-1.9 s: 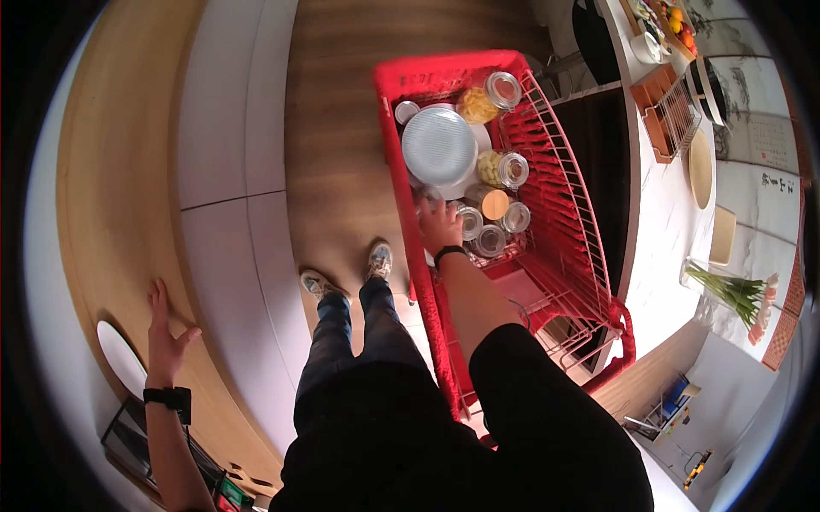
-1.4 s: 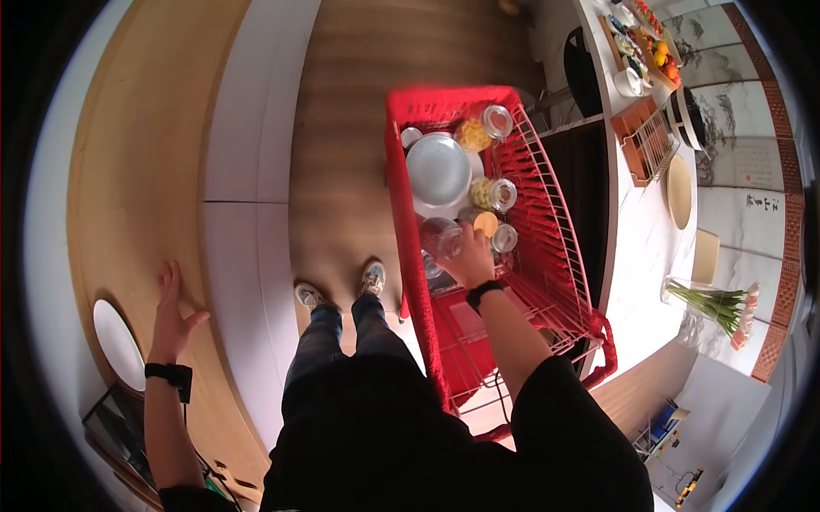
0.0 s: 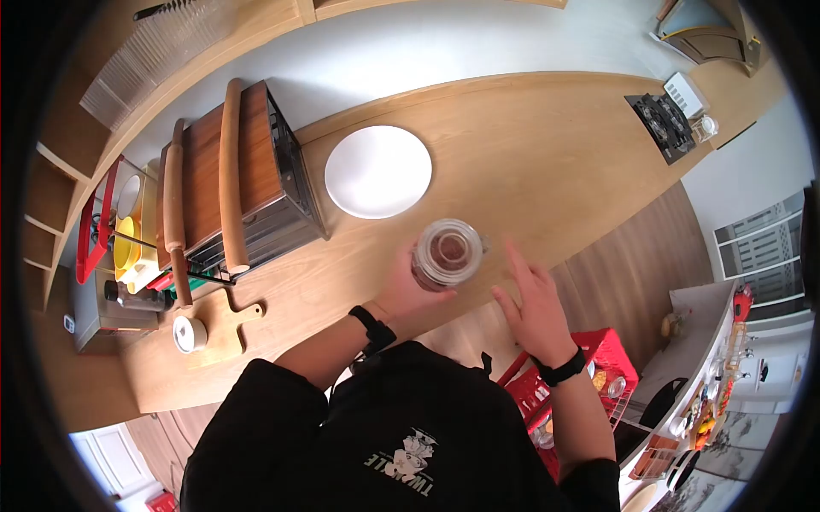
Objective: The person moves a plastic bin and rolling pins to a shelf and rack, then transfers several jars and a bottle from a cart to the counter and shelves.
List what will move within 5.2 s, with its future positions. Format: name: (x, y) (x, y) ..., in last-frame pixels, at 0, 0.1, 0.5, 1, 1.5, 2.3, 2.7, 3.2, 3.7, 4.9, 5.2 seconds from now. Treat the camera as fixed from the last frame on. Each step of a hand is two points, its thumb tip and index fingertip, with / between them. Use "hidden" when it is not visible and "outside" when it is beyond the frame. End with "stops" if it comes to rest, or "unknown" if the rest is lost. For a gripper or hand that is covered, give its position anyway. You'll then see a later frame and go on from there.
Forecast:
glass jar of red beans: (446, 255) (433, 244) (434, 227) (454, 226) (469, 187) (444, 100) (433, 96) stops
left hand: (454, 296)/(437, 237) (442, 282)/(419, 226) (445, 259)/(419, 209) (460, 260)/(438, 208) (473, 221)/(448, 179) (452, 128)/(432, 100) (444, 132)/(412, 105) (408, 207)/(403, 180) (394, 205)/(390, 179) (504, 268)/(525, 235) (499, 263)/(525, 234)
right hand: (489, 295)/(511, 242) (502, 295)/(509, 254) (503, 292)/(508, 252) (494, 309)/(502, 273) (522, 341)/(529, 321) (544, 412)/(559, 398) (531, 426)/(547, 414) (535, 412)/(544, 401) (534, 413)/(541, 404) (665, 429)/(673, 424) (609, 420)/(613, 423)

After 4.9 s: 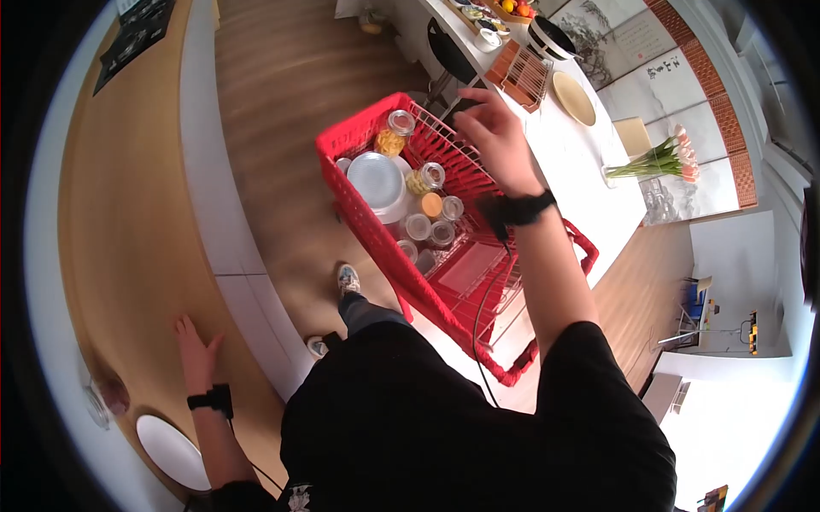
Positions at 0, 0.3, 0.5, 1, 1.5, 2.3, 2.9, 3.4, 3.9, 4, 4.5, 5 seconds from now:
glass jar of pale yellow pieces: (425, 178) (425, 178) (425, 178) (422, 176) (433, 162) (280, 173) (111, 317) (98, 349) (85, 337) stops
left hand: (217, 337)/(182, 312) (214, 342)/(181, 310) (213, 348)/(180, 314) (218, 347)/(178, 320) (219, 345)/(179, 318) (302, 222)/(245, 139) (130, 313)/(102, 338) (110, 339)/(94, 364) (96, 330)/(83, 362) (94, 330)/(81, 358) (90, 330)/(81, 356) (177, 296)/(148, 277)
right hand: (460, 120)/(459, 98) (435, 151)/(442, 144) (430, 179)/(444, 170) (415, 180)/(446, 171) (428, 170)/(456, 157) (302, 196)/(271, 116) (266, 225)/(235, 179) (345, 229)/(342, 206) (389, 242)/(394, 234) (394, 241)/(397, 234) (394, 255)/(399, 248) (407, 227)/(415, 211)

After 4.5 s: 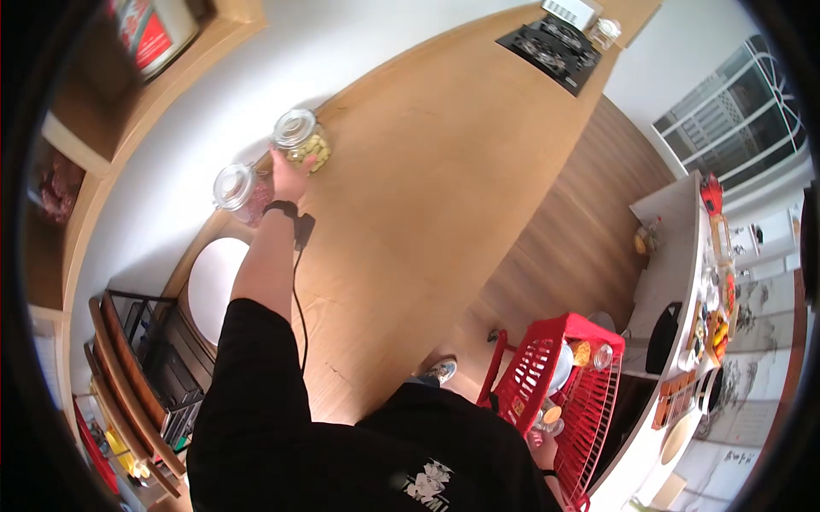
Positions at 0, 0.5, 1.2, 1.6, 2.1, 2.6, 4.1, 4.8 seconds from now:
slim glass jar with wooden lid: (548, 409) (548, 409) (548, 409) (548, 409) (550, 407) (563, 406) (387, 237) (361, 149)
left hand: (313, 157)/(274, 143) (430, 296)/(427, 248) (413, 306)/(434, 258) (409, 307)/(432, 260) (417, 311)/(435, 263) (418, 312)/(437, 263) (402, 262)/(373, 233) (383, 166)/(352, 150)
right hand: (529, 434)/(534, 432) (555, 432)/(566, 428) (564, 420)/(572, 418) (550, 415)/(562, 418) (543, 407)/(562, 415) (558, 406)/(572, 414) (546, 377)/(564, 344) (545, 428)/(549, 421)

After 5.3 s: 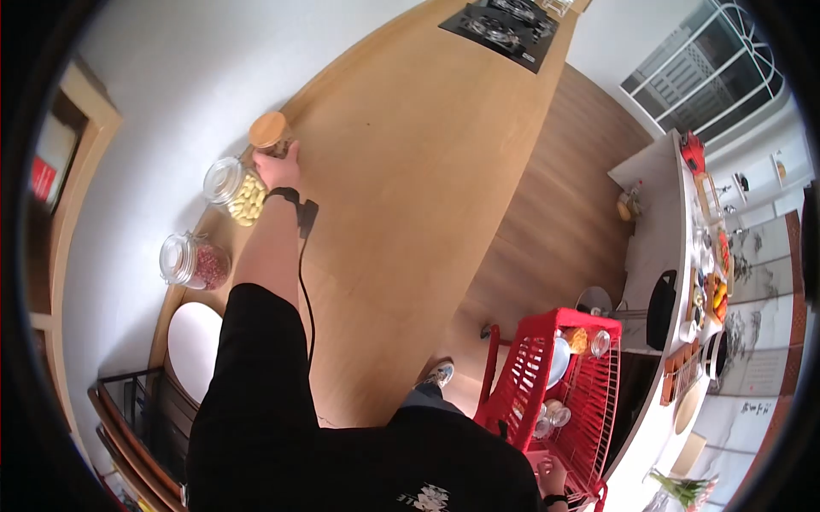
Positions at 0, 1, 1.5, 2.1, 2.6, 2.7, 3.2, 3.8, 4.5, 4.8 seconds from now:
glass jar of orange-yellow pieces: (534, 409) (534, 409) (534, 409) (533, 405) (569, 409) (583, 410) (548, 403) (304, 321) (234, 256) (233, 252)
left hand: (297, 144)/(263, 147) (389, 322)/(389, 273) (383, 316)/(388, 270) (379, 316)/(386, 270) (392, 320)/(389, 273) (393, 323)/(390, 276) (519, 423)/(534, 365) (339, 335)/(281, 310) (266, 263)/(215, 263) (272, 274)/(226, 276)
right hand: (540, 464)/(544, 458) (615, 416)/(621, 412) (543, 412)/(557, 410) (523, 408)/(542, 405) (561, 414)/(580, 412) (576, 416)/(597, 411) (548, 420)/(569, 377) (486, 387)/(494, 345) (547, 405)/(557, 389) (541, 416)/(547, 403)

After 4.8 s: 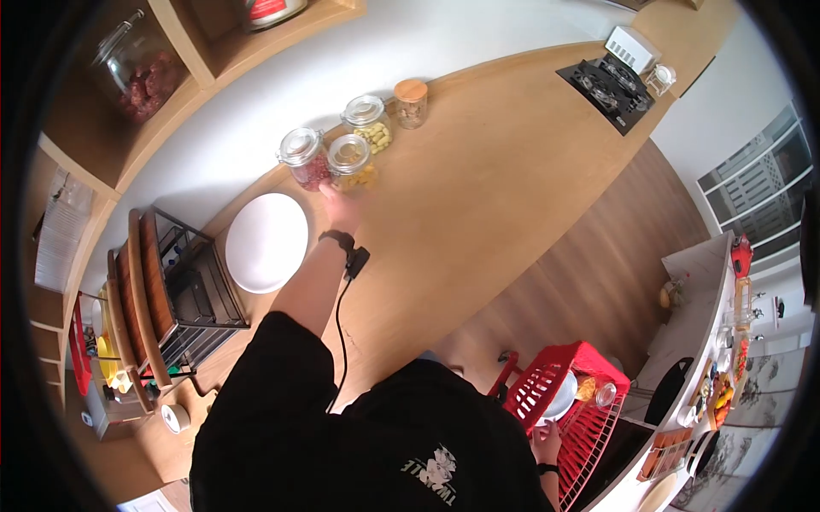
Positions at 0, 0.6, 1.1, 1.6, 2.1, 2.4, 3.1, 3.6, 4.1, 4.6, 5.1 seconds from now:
large glass jar of yellow pasta: (597, 392) (597, 392) (597, 392) (597, 392) (597, 392) (597, 392) (597, 392) (595, 389) (605, 400) (647, 362) (505, 174)
left hand: (374, 194)/(331, 181) (326, 176)/(291, 160) (357, 191)/(323, 173) (361, 172)/(327, 157) (359, 176)/(310, 172) (441, 286)/(444, 246) (433, 308)/(461, 272) (443, 319)/(466, 273) (447, 321)/(469, 273) (444, 313)/(463, 268) (425, 301)/(449, 249)
right hand: (534, 429)/(544, 421) (535, 439)/(540, 434) (521, 452)/(525, 450) (521, 447)/(524, 445) (515, 453)/(518, 451) (554, 450)/(560, 447) (588, 413)/(601, 418) (597, 383)/(609, 402) (605, 401)/(625, 407) (646, 374)/(682, 358) (504, 180)/(536, 138)

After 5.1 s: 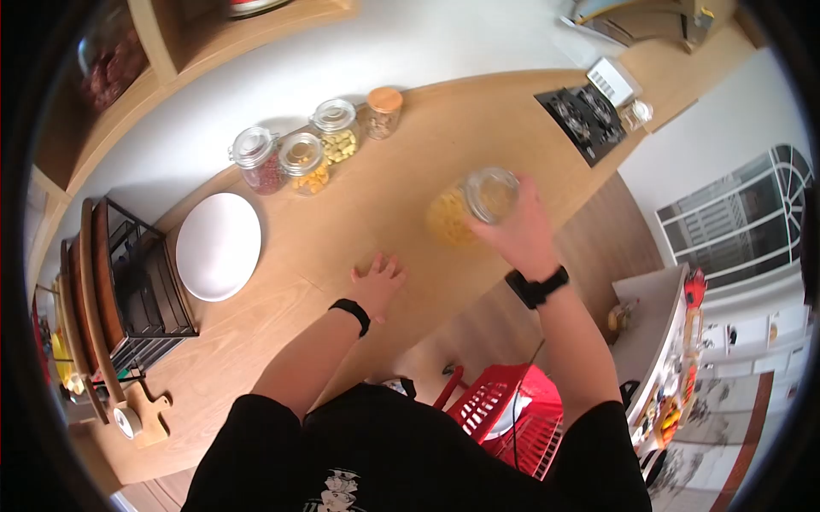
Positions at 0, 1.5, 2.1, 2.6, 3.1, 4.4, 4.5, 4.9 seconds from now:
large glass jar of yellow pasta: (473, 206) (383, 130) stops
glass jar of dark contents: (445, 448) (445, 448) (445, 448) (445, 448) (445, 448) (534, 447) (518, 446) (414, 363)
left hand: (377, 322)/(405, 271) (380, 325)/(408, 273) (367, 306)/(405, 265) (376, 312)/(400, 271) (378, 317)/(403, 276) (490, 459)/(536, 417) (485, 462)/(535, 420) (404, 399)/(403, 336)
right hand: (473, 217)/(513, 176) (516, 385)/(522, 370) (484, 475)/(486, 471) (496, 482)/(498, 482) (446, 452)/(464, 450) (524, 466)/(562, 438) (507, 466)/(546, 429) (436, 425)/(471, 379)

